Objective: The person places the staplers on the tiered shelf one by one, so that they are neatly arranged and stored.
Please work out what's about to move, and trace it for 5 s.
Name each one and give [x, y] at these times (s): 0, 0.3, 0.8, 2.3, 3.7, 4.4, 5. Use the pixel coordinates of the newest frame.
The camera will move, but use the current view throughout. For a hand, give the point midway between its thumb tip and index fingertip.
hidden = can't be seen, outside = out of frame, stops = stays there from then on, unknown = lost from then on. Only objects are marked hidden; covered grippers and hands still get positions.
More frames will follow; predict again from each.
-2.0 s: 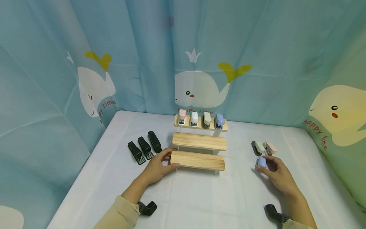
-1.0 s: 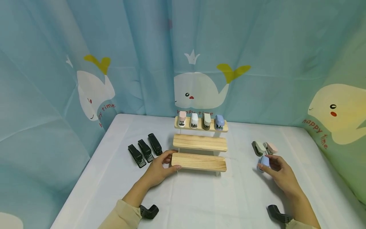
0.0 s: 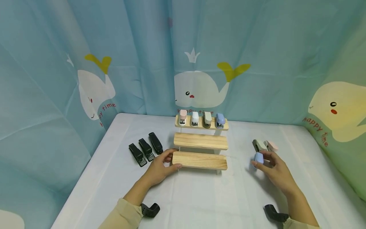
small blue stapler: [259, 158] [257, 158] [251, 155] [238, 146] [218, 143] [206, 142] [197, 140]
right hand: [263, 157] [262, 156] [256, 154] [241, 146] [222, 142] [210, 142] [201, 141]

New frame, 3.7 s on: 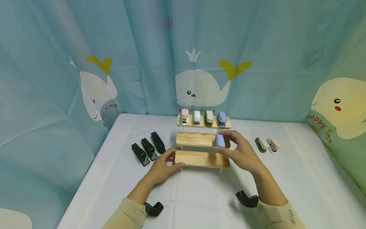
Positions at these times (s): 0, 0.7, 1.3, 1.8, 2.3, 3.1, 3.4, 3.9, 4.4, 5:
small blue stapler: [220, 141] [208, 141] [199, 139] [192, 138] [191, 136] stops
right hand: [224, 141] [212, 141] [203, 140] [196, 137] [195, 136] [194, 134] [194, 134] [195, 135] [198, 136] [203, 138]

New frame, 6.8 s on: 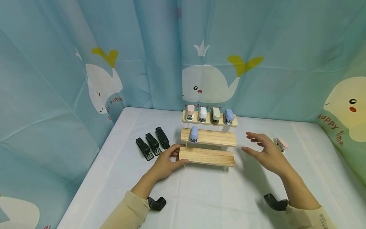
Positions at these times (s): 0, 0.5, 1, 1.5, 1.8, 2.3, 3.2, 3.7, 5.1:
right hand: [251, 141] [260, 140] [270, 139] [275, 139] [276, 140] [276, 140] [273, 142] [272, 143] [267, 143]

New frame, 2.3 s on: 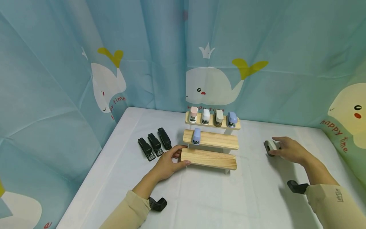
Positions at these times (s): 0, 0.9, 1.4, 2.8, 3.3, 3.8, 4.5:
small gray-green stapler: [271, 147] [271, 147] [271, 147] [267, 148] [263, 147] [258, 146] [251, 146]
right hand: [279, 145] [275, 146] [275, 147] [270, 147] [267, 146] [262, 146] [254, 146]

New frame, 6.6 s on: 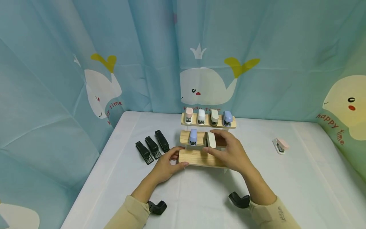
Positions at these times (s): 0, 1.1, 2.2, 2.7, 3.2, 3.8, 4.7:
right hand: [214, 140] [211, 137] [211, 137] [212, 137] [213, 137] [217, 136] [235, 130]

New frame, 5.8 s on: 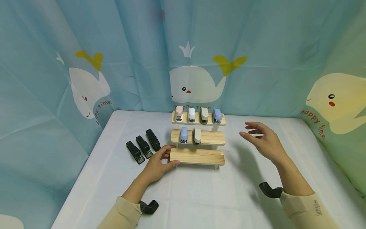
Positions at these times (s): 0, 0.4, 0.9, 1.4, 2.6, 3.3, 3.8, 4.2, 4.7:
right hand: [250, 128] [258, 129] [267, 130] [272, 135] [273, 138] [273, 140] [273, 140] [272, 141] [270, 141]

